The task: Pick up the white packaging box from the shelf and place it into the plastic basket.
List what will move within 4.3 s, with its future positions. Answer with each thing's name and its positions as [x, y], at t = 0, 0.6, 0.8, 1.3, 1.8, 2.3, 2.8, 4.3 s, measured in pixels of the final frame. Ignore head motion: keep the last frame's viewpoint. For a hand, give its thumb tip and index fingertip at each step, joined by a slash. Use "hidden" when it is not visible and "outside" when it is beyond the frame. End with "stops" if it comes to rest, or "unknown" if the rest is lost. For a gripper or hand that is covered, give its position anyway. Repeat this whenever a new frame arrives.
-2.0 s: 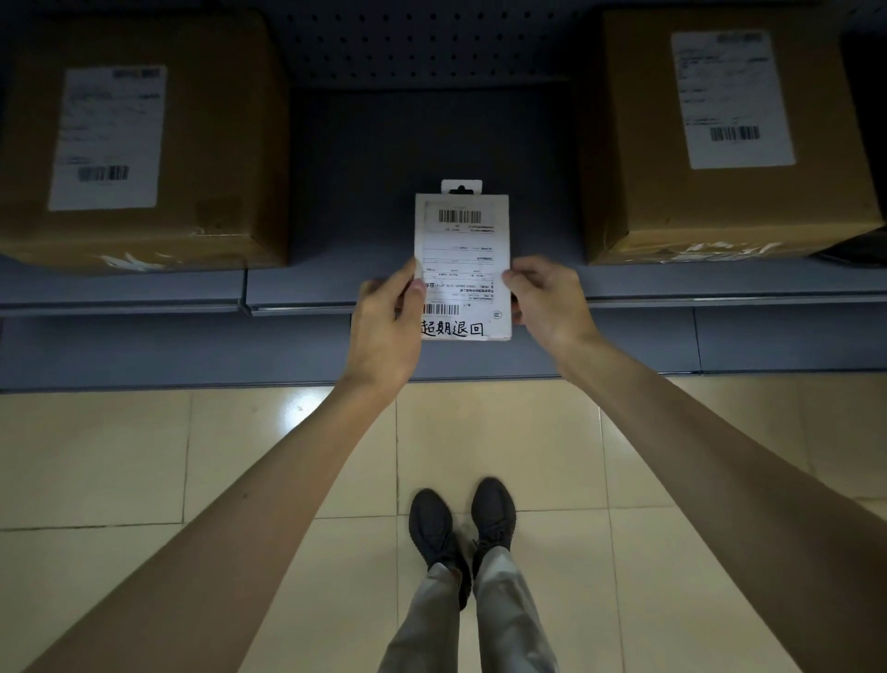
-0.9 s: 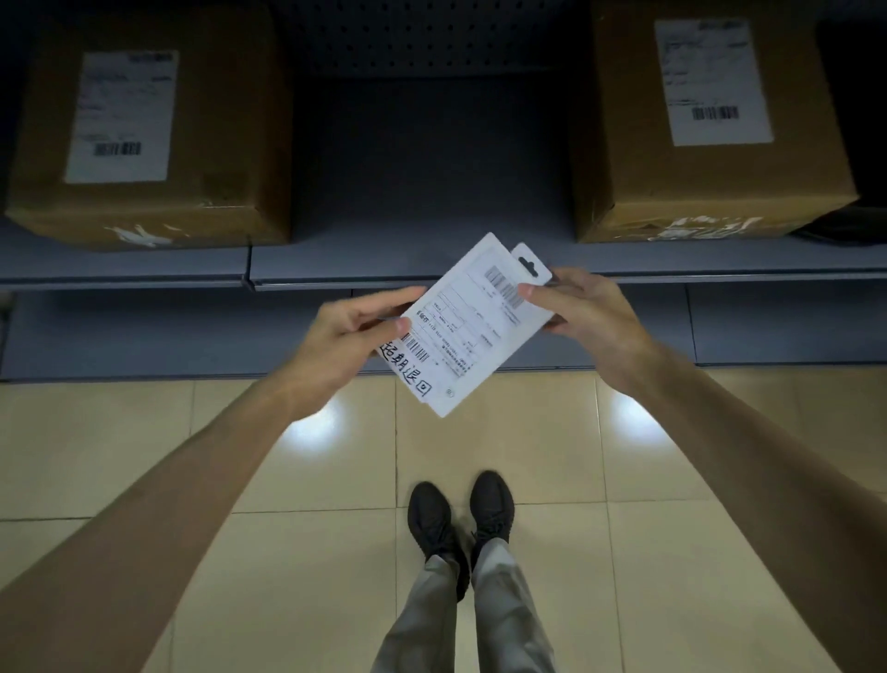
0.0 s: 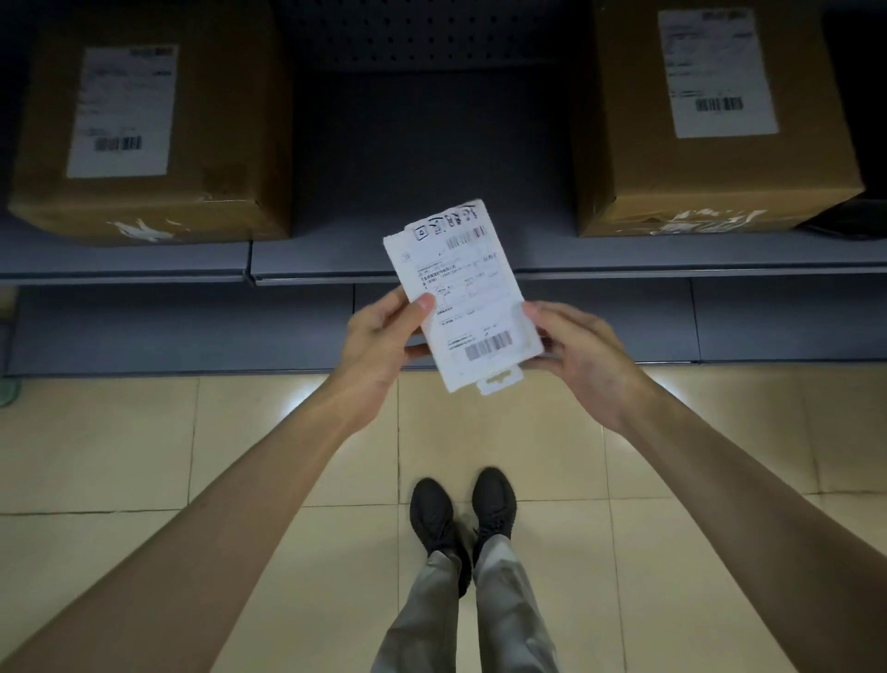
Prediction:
flat white box with hang tab: [463, 296] [490, 302] [553, 277] hidden hidden hidden hidden hidden
left hand: [426, 303]/[438, 289] [426, 298]/[427, 235] [422, 292]/[386, 119] unknown
right hand: [526, 312]/[512, 320] [559, 300]/[536, 281] [690, 284]/[632, 238] unknown

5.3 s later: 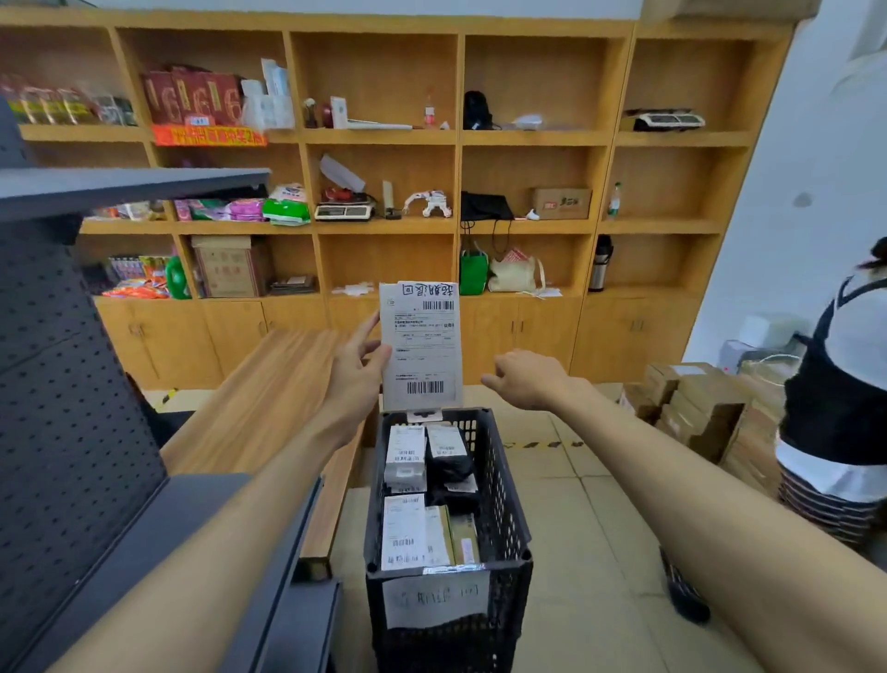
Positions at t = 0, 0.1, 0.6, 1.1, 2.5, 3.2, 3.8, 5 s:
flat white box with hang tab: [421, 346] [424, 344] [453, 330] [448, 378] [420, 397] hidden hidden hidden
left hand: [387, 344]/[382, 307] [391, 346]/[388, 314] [426, 337]/[426, 314] [428, 386]/[425, 373] [353, 326]/[340, 325] [95, 500]/[17, 514] unknown
right hand: [483, 372]/[506, 385] [479, 368]/[501, 381] [479, 348]/[495, 357] [465, 384]/[455, 391] [369, 322]/[372, 326] [131, 457]/[137, 453] unknown

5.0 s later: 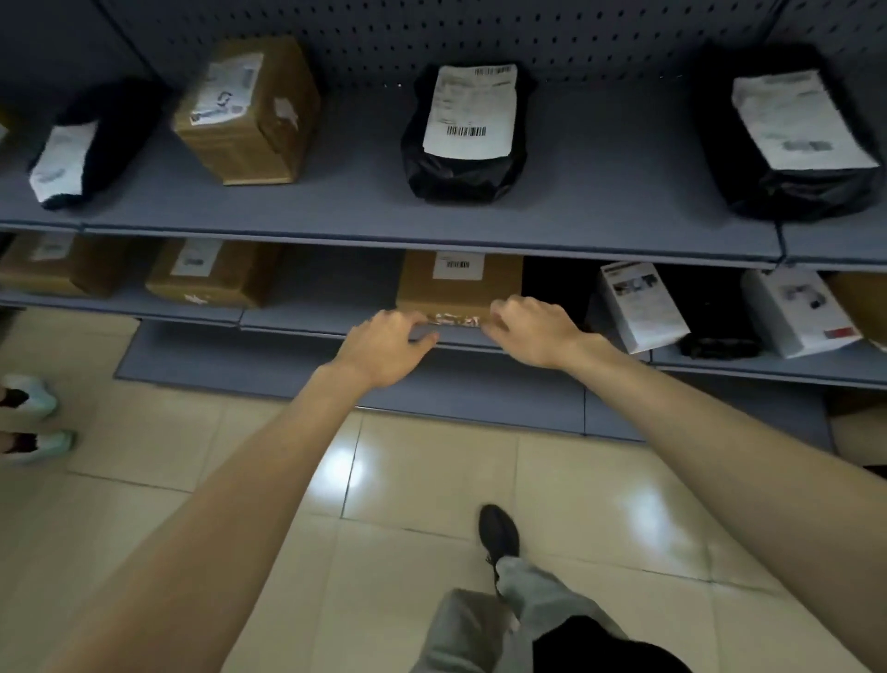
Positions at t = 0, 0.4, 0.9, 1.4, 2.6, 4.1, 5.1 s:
brown cardboard box with label: [459, 283] [459, 283] [458, 264] [444, 305] [436, 289] [420, 264] [420, 264]
black plastic parcel with label: [557, 284] [557, 284] [557, 284] [557, 284] [557, 284] [557, 284] [568, 301]
left hand: [437, 331]/[429, 319] [416, 319]/[416, 308] [417, 286]/[412, 288] [398, 349]/[396, 339] [390, 324]/[390, 310] [537, 315]/[531, 288] [557, 341]/[536, 327]
right hand: [483, 318]/[499, 328] [482, 302]/[495, 300] [500, 283]/[520, 285] [488, 348]/[502, 340] [478, 318]/[488, 314] [572, 312]/[589, 312] [597, 318]/[599, 327]

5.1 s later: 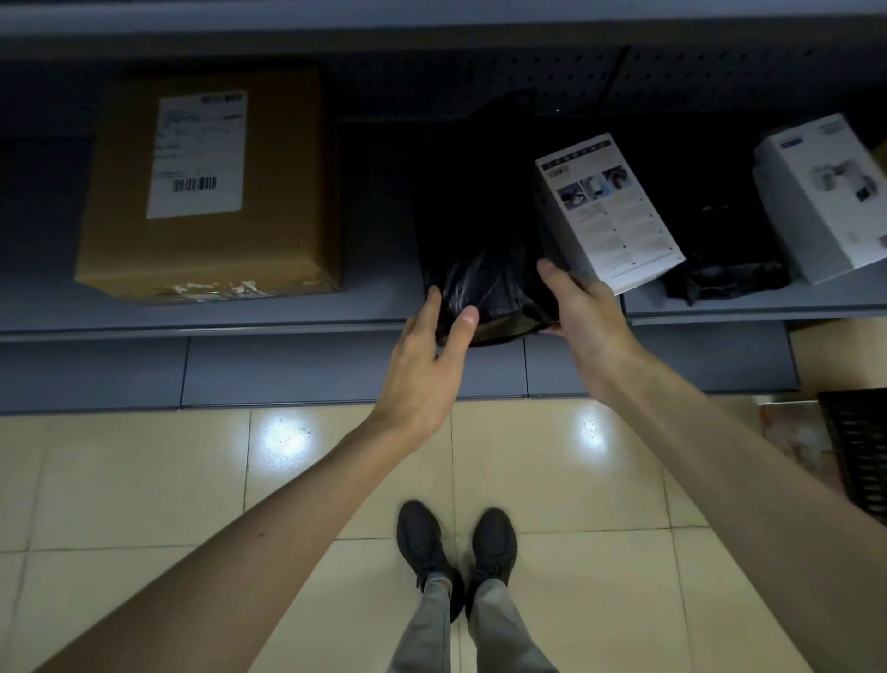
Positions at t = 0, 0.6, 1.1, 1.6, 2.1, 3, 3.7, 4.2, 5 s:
black plastic parcel with label: [485, 229] [456, 225] [419, 227] [435, 250] [462, 258] [462, 270] [458, 260] [427, 204] [416, 184]
left hand: [468, 308]/[434, 281] [429, 288]/[433, 269] [371, 285]/[378, 240] [397, 285]/[404, 280] [423, 303]/[429, 289] [424, 334]/[425, 304] [422, 311]/[427, 284] [391, 240]/[388, 223] [423, 224]/[403, 196]
right hand: [537, 255]/[540, 269] [464, 290]/[465, 286] [470, 282]/[468, 288] [472, 279]/[470, 291] [492, 299]/[495, 306] [498, 328]/[499, 295] [495, 305]/[493, 289] [464, 235]/[465, 225] [465, 225]/[489, 210]

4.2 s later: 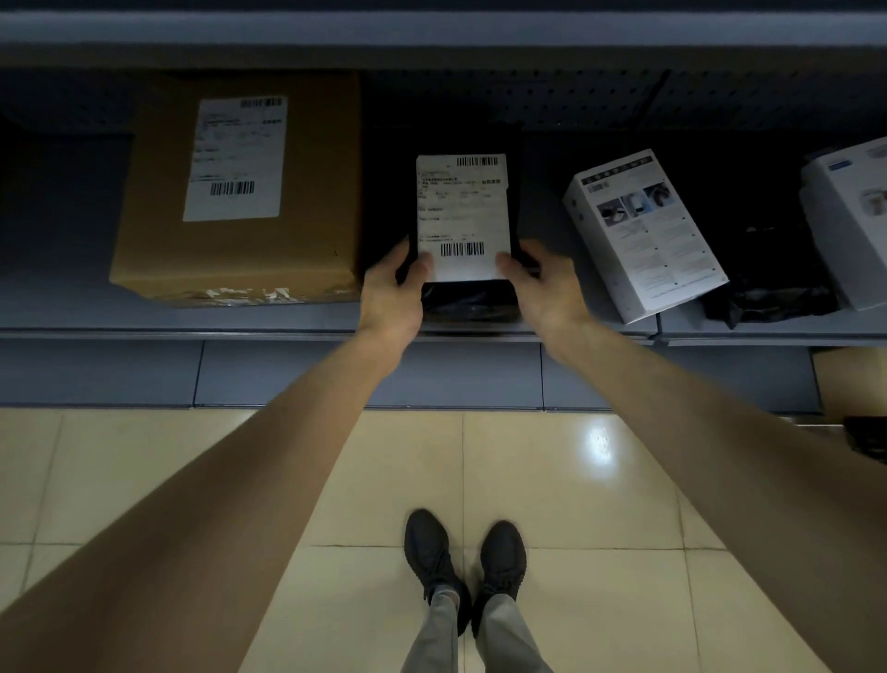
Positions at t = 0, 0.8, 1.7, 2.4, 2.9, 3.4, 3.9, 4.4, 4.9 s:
black plastic parcel with label: [463, 222] [447, 202] stops
white product box with orange stripe: [644, 236] [644, 236] [644, 236] [633, 296] [655, 292] [640, 291] [583, 288] [616, 306] [627, 335]
left hand: [426, 258]/[422, 239] [467, 247]/[445, 216] [652, 302]/[631, 260] [625, 353]/[582, 309] [656, 339]/[627, 335] [639, 328]/[631, 326] [551, 328]/[550, 279] [593, 333]/[584, 298] [574, 350]/[577, 322]
right hand: [501, 255]/[500, 244] [508, 247]/[530, 231] [687, 264]/[709, 258] [661, 340]/[667, 352] [683, 327]/[683, 322] [663, 332]/[665, 306] [639, 331]/[620, 341] [648, 352]/[644, 338] [670, 331]/[664, 327]

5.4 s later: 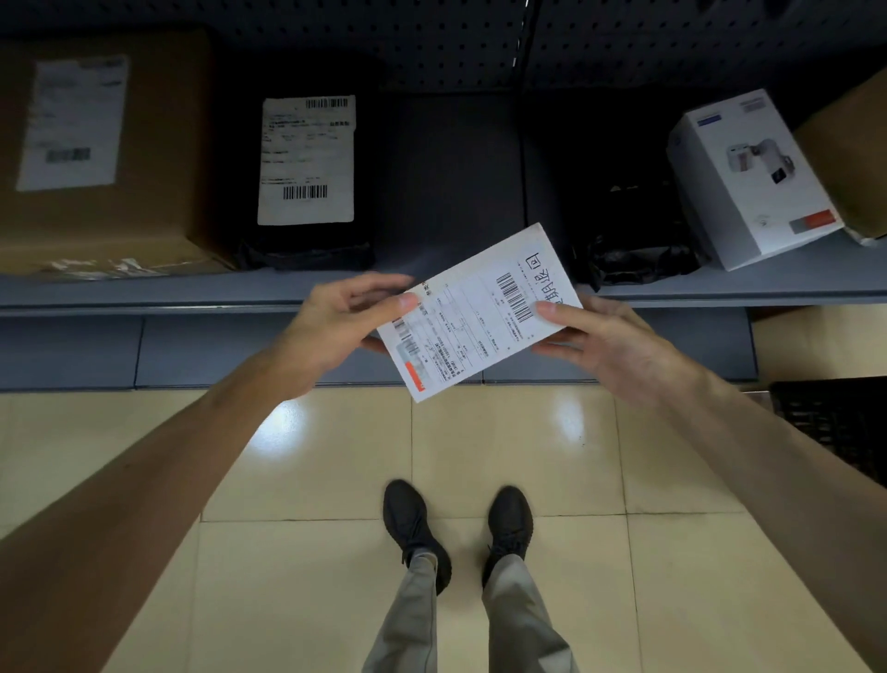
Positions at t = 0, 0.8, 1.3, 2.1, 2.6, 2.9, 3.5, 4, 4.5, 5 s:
white product box with orange stripe: [478, 311] [466, 274] [480, 285] [520, 406] hidden hidden hidden hidden hidden hidden
left hand: [408, 298]/[413, 282] [446, 310]/[449, 298] [442, 280]/[447, 262] [419, 411]/[431, 310] unknown
right hand: [540, 310]/[522, 300] [541, 306]/[525, 313] [517, 288]/[505, 267] [620, 420]/[578, 337] unknown

